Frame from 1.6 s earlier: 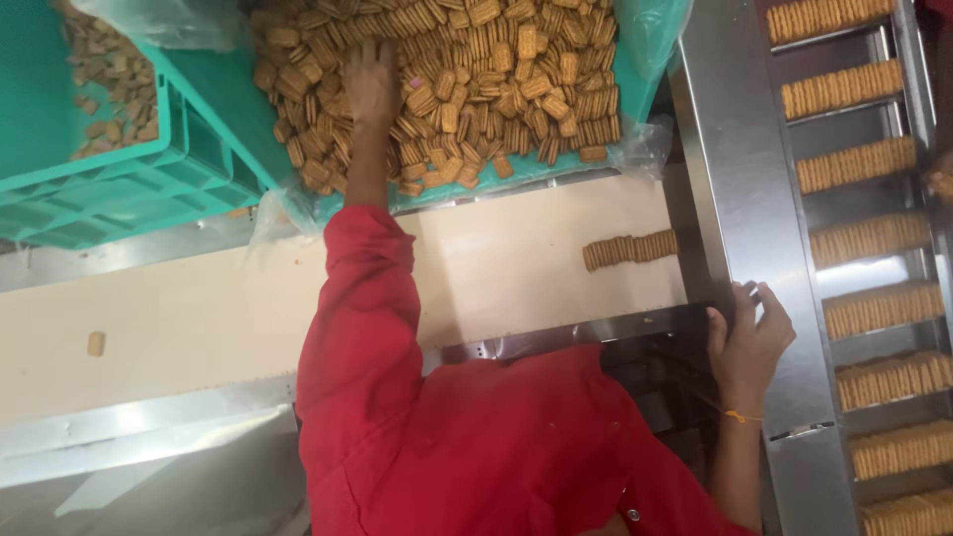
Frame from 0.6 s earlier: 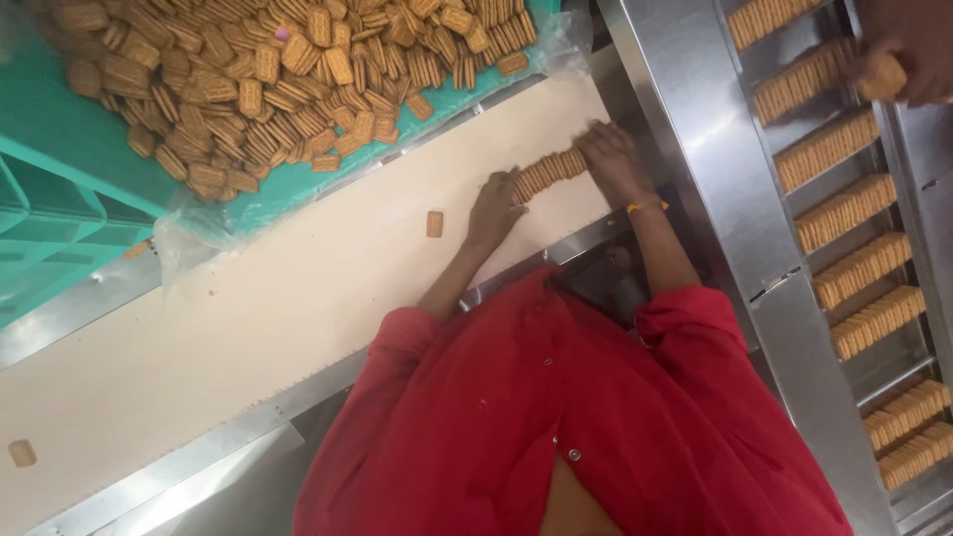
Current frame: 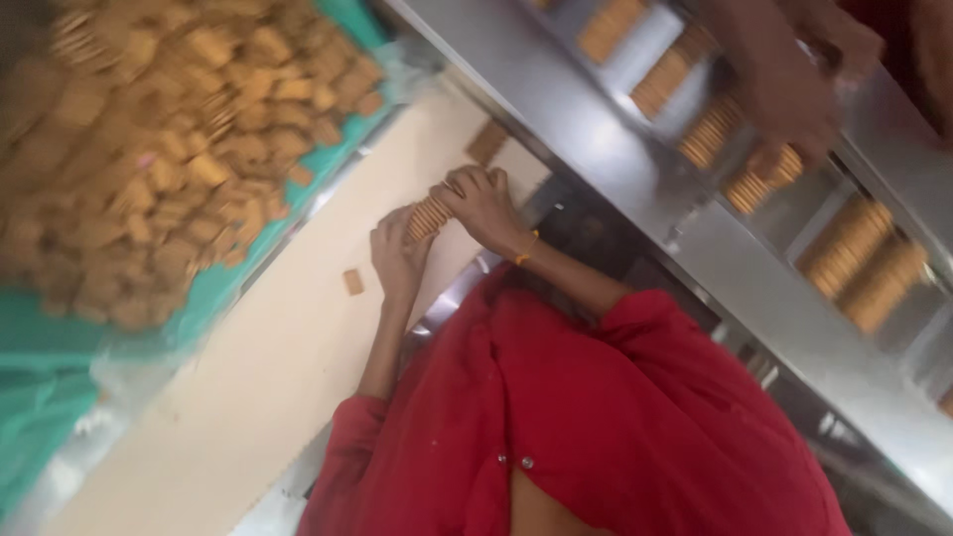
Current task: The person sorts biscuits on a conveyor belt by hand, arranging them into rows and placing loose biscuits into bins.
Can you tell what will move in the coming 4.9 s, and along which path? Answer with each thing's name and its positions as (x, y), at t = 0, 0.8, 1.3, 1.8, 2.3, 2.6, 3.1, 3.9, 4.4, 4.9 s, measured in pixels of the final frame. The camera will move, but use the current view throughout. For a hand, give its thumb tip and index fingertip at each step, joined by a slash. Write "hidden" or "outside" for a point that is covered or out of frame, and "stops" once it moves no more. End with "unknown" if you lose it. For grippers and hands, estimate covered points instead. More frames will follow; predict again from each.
stack of brown biscuits: (432, 213) (787, 322) (852, 302) (840, 201) hidden hidden hidden hidden hidden hidden
stack of brown biscuits: (485, 143) (485, 143) (485, 143) (485, 143) (485, 143) (485, 143) (485, 143) (485, 143) (436, 194) (419, 208)
single rectangular biscuit: hidden hidden hidden hidden (288, 214) (97, 215) (50, 206) (147, 186) (386, 223) (390, 250)
left hand: (441, 234)/(422, 205) (742, 323)/(766, 316) (818, 328)/(830, 321) (781, 268)/(786, 256) (303, 218)/(289, 214) (110, 220)/(79, 218) (59, 207)/(33, 209) (163, 188)/(135, 181) (386, 233)/(376, 220) (403, 261)/(368, 230)
right hand: (455, 206)/(440, 190) (777, 337)/(810, 306) (855, 271)/(828, 279) (899, 236)/(857, 219) (555, 171)/(555, 158) (514, 144)/(512, 129) (535, 143)/(530, 129) (510, 158)/(509, 130) (464, 175)/(440, 154) (441, 184)/(423, 177)

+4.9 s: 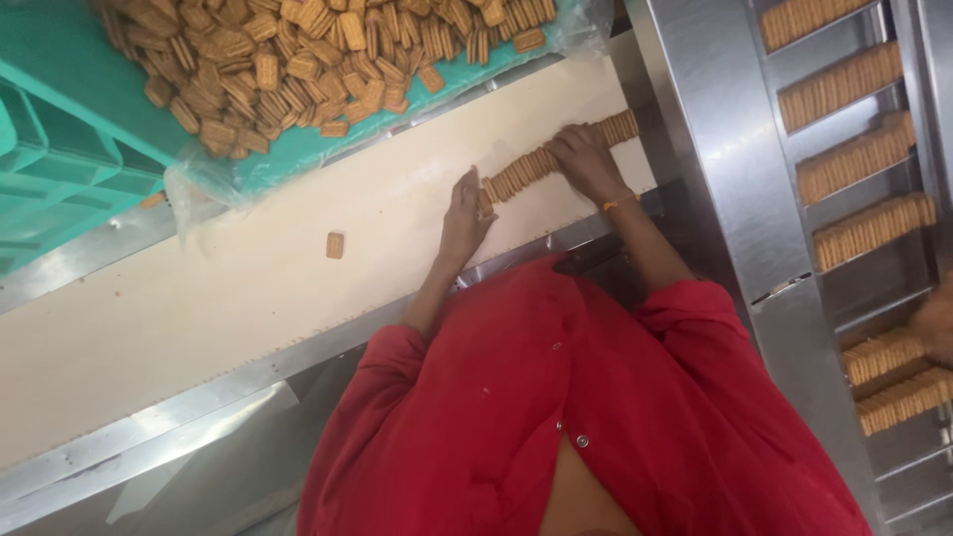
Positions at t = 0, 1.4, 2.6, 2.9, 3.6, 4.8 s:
stack of brown biscuits: (521, 173) (881, 294) hidden hidden hidden hidden
stack of brown biscuits: hidden (565, 148) (565, 148) (565, 148) (522, 170) (844, 200)
left hand: (491, 216)/(474, 172) (843, 336)/(849, 328) unknown
right hand: (559, 161)/(547, 146) outside/(918, 276) (725, 192)/(732, 182) (683, 176)/(687, 161) (555, 181)/(544, 139) (890, 208)/(896, 182)

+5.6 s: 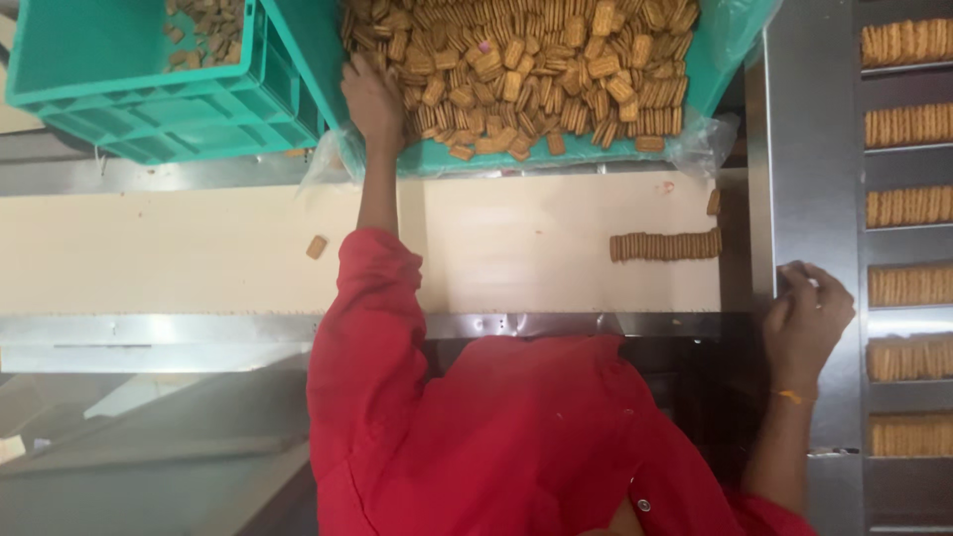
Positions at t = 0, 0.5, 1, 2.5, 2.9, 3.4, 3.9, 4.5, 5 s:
stack of brown biscuits: (655, 246) (655, 246) (635, 247) (950, 280) hidden hidden hidden hidden hidden
left hand: (396, 77)/(374, 61) (394, 53)/(392, 20) (542, 218)/(555, 198) (880, 339)/(902, 284) (537, 132)/(528, 107) (418, 27)/outside (492, 71)/(489, 37) (491, 73)/(485, 51) (501, 129)/(493, 109)
right hand: (792, 297)/(785, 283) (812, 292)/(813, 283) (669, 262)/(671, 241) outside (745, 303)/(768, 270) (770, 329)/(801, 312) (773, 338)/(795, 324) (765, 330)/(794, 310) (628, 365)/(629, 346)

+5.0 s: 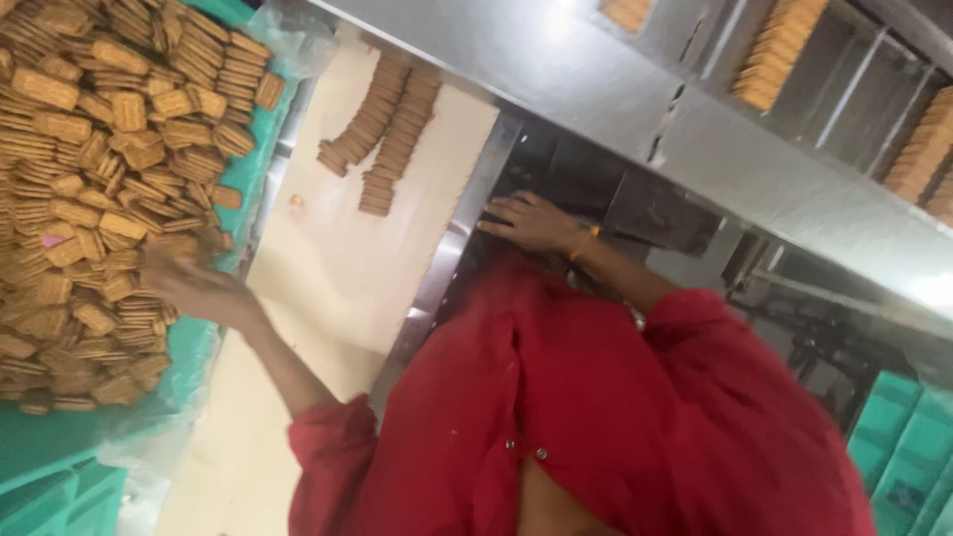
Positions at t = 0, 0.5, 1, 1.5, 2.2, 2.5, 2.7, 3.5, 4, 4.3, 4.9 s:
stack of brown biscuits: (389, 167) (389, 167) (389, 167) (389, 167) (389, 167) (389, 167) (389, 167) (355, 263) (348, 302) (370, 339) (674, 66)
left hand: (181, 259)/(152, 255) (349, 279)/(321, 275) (346, 284)/(333, 283) (356, 293)/(341, 294) (340, 303)/(329, 303) (357, 299)/(323, 300) (333, 288)/(308, 294) (350, 283)/(305, 276) (349, 317)/(313, 301) (374, 330)/(346, 321) (657, 130)/(670, 85)
right hand: (510, 229)/(492, 218) (609, 212)/(601, 192) (621, 244)/(611, 221) (648, 291)/(646, 288) (689, 283)/(685, 278) (705, 280)/(698, 274) (701, 266)/(693, 258) (430, 243)/(406, 224) (368, 260)/(351, 250) (370, 308)/(353, 300) (665, 92)/(660, 36)

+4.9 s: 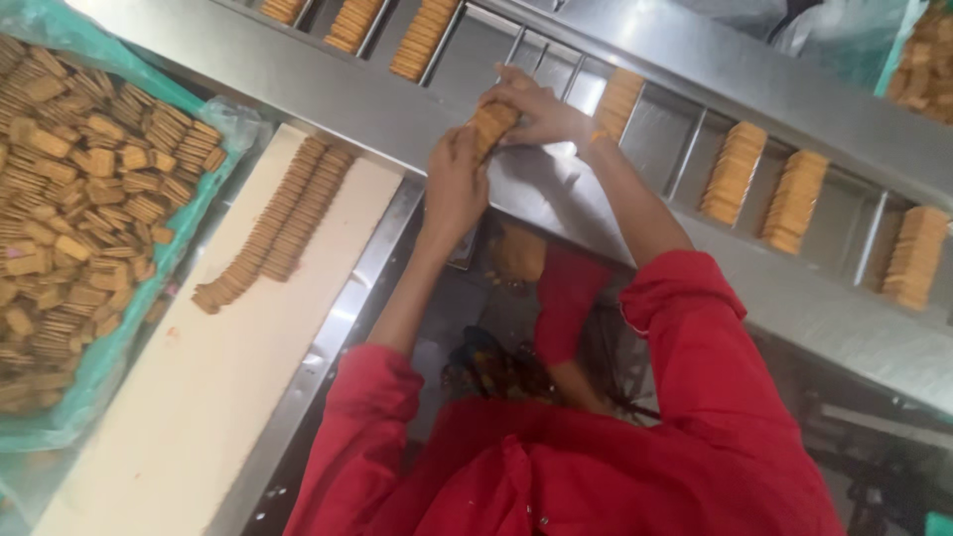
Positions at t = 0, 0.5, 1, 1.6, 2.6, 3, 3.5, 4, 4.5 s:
stack of brown biscuits: (490, 125) (549, 94) hidden hidden hidden hidden hidden hidden hidden
stack of brown biscuits: (293, 240) (293, 240) (277, 255) (272, 299) hidden hidden hidden hidden hidden
stack of brown biscuits: (232, 281) (232, 281) (232, 281) (232, 281) (232, 281) (228, 325) (270, 352) (610, 219) (660, 158)
left hand: (474, 168)/(468, 129) (511, 212)/(495, 177) (278, 304)/(246, 286) (275, 320)/(250, 298) (393, 188)/(404, 156) (202, 357)/(156, 332) (267, 353)/(236, 337) (573, 233)/(594, 214) (643, 190)/(660, 177)
right hand: (496, 148)/(479, 107) (556, 112)/(548, 79) (317, 241)/(288, 225) (300, 304)/(277, 289) (361, 49)/(360, 40) (219, 288)/(199, 286) (265, 342)/(257, 333) (630, 147)/(615, 179) (687, 247)/(674, 233)

